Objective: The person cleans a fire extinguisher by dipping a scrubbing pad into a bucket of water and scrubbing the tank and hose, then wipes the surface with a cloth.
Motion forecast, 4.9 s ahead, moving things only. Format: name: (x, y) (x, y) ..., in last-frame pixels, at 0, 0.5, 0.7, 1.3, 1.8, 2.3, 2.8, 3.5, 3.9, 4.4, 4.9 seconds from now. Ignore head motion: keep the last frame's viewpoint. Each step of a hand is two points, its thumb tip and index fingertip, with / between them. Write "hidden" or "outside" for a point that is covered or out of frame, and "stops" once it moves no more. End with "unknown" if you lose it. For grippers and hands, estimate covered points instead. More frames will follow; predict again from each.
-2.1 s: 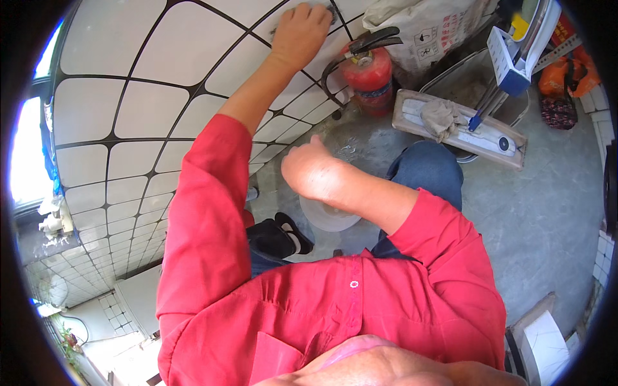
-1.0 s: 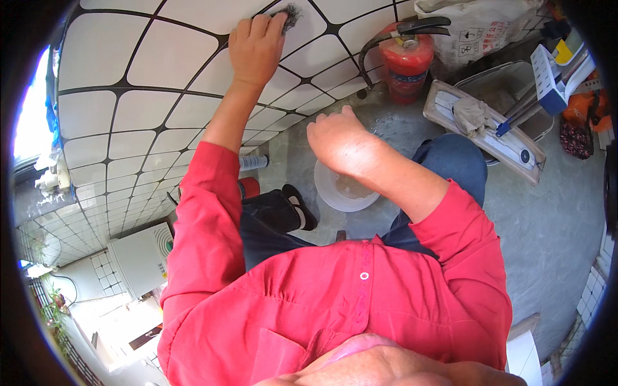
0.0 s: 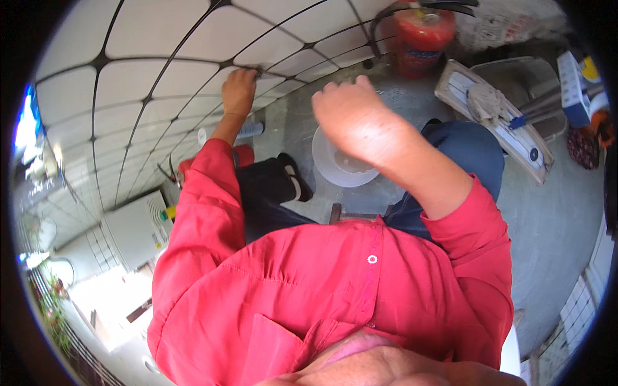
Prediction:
gray steel wool scrubbing pad: (253, 73) (238, 85) (299, 50) (274, 67) (273, 64) (261, 41) (271, 34) (314, 41) (316, 15) (294, 70) (361, 40)
left hand: (252, 82)/(251, 73) (246, 89)/(234, 92) (294, 68)/(292, 70) (268, 63)/(266, 63) (265, 61)/(257, 63) (255, 37)/(241, 35) (261, 32)/(260, 27) (307, 33)/(307, 35) (298, 5)/(308, 6) (283, 69)/(285, 65) (364, 43)/(362, 38)
right hand: (332, 121)/(328, 113) (342, 117)/(341, 104) stops

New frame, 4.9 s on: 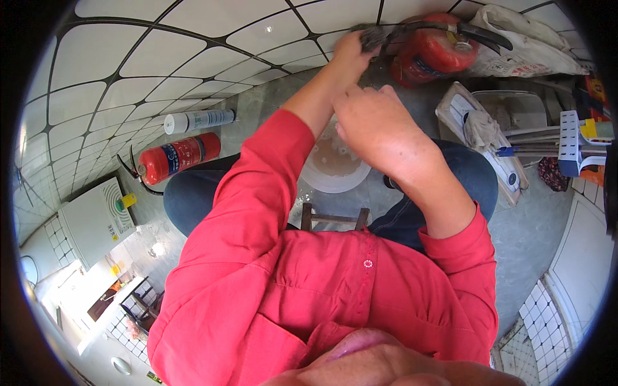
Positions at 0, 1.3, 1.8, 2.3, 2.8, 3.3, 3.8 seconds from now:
gray steel wool scrubbing pad: (369, 39) (319, 50) (226, 85) (232, 92) (283, 78) (329, 63) (365, 61)
left hand: (372, 43)/(369, 37) (315, 65)/(312, 61) (233, 80)/(232, 77) (230, 97)/(221, 97) (288, 74)/(281, 75) (337, 75)/(333, 65) (360, 75)/(359, 63)
right hand: (349, 126)/(349, 111) (347, 130)/(342, 111) (328, 122)/(320, 106) (339, 135)/(331, 121) (333, 141)/(323, 126) (322, 146)/(310, 130) (305, 161)/(294, 142)

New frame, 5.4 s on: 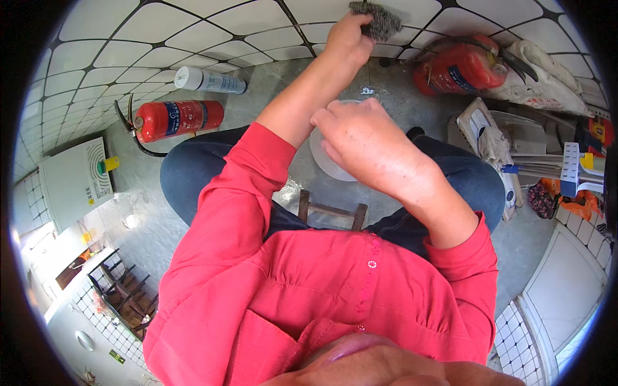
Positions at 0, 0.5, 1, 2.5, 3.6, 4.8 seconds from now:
gray steel wool scrubbing pad: (378, 21) (351, 13) (297, 33) outside (342, 33) (378, 37)
left hand: (357, 16)/(360, 13) (348, 22)/(346, 15) (295, 31)/(279, 21) (247, 2)/outside (344, 45)/outside (268, 5)/outside
right hand: (335, 140)/(329, 125) (335, 132)/(333, 123) (332, 132)/(327, 117) (346, 120)/(344, 102) (350, 29)/(352, 19) (371, 34)/(379, 41)

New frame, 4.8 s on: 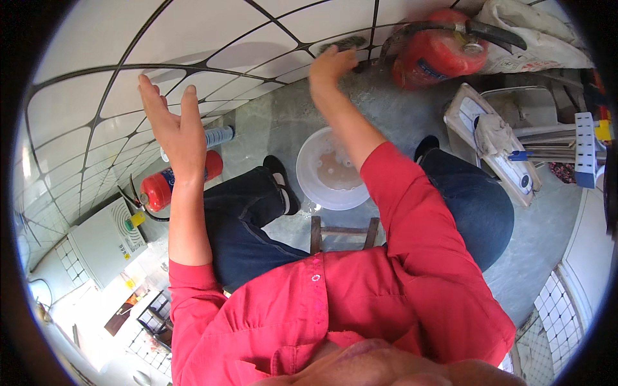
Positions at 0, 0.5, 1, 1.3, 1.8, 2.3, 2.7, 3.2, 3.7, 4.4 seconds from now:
gray steel wool scrubbing pad: (343, 45) (369, 62) (357, 67) (336, 56) (364, 48) (351, 58) (354, 44) (305, 15) (366, 17) outside
left hand: (191, 85)/(150, 72) (201, 84)/(157, 65) (206, 85)/(161, 66) (207, 83)/(162, 64) (207, 80)/(160, 65) (210, 75)/(162, 63) unknown
right hand: (334, 45)/(346, 48) (352, 66)/(351, 68) (331, 74)/(330, 74) (326, 68)/(331, 67) (353, 47)/(370, 41) (342, 57)/(353, 51) (341, 48)/(364, 39) (312, 29)/(346, 4) (354, 26)/(387, 17) (282, 22)/outside

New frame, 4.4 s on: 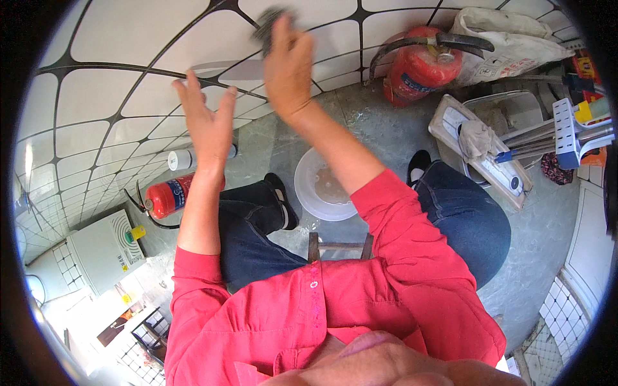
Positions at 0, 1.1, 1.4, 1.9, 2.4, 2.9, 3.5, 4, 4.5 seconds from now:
gray steel wool scrubbing pad: (273, 29) outside outside outside hidden hidden hidden (398, 71) (328, 177)
left hand: (232, 90)/(189, 75) (234, 87)/(191, 70) (232, 83)/(193, 68) (226, 85)/(195, 70) (225, 86)/(195, 70) (220, 93)/(193, 76) (210, 96)/(185, 81) (207, 81)/(198, 73) (187, 95)/(185, 87)
right hand: (278, 49)/(294, 21) outside outside outside unknown

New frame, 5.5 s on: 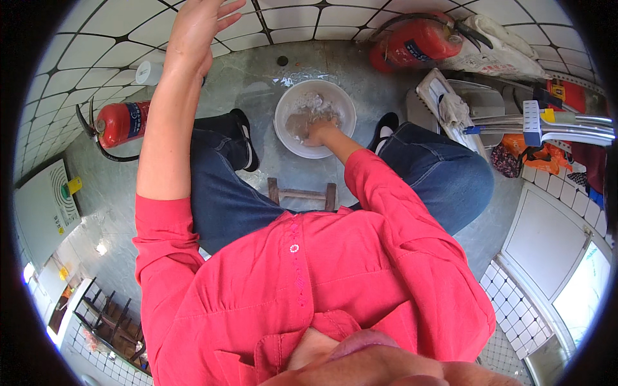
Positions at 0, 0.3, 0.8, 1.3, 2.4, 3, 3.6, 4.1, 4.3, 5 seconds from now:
gray steel wool scrubbing pad: (317, 122) (310, 114) (309, 122) (308, 115) (317, 112) (320, 119) (313, 116) (303, 115) (317, 108) (380, 104)
left hand: outside outside outside (267, 10)/(264, 4) (315, 110)/(315, 109) (321, 96)/(322, 118) (313, 93)/(320, 104) (298, 89)/(299, 94) (316, 83)/(318, 97) (268, 112)/(263, 110)
right hand: (310, 136)/(310, 128) (308, 118)/(306, 108) (305, 133)/(304, 132) (314, 107)/(310, 103) (305, 129)/(325, 92) (314, 116)/(324, 110) (316, 117)/(317, 102) (304, 126)/(310, 95) (321, 117)/(321, 87) (385, 118)/(383, 87)

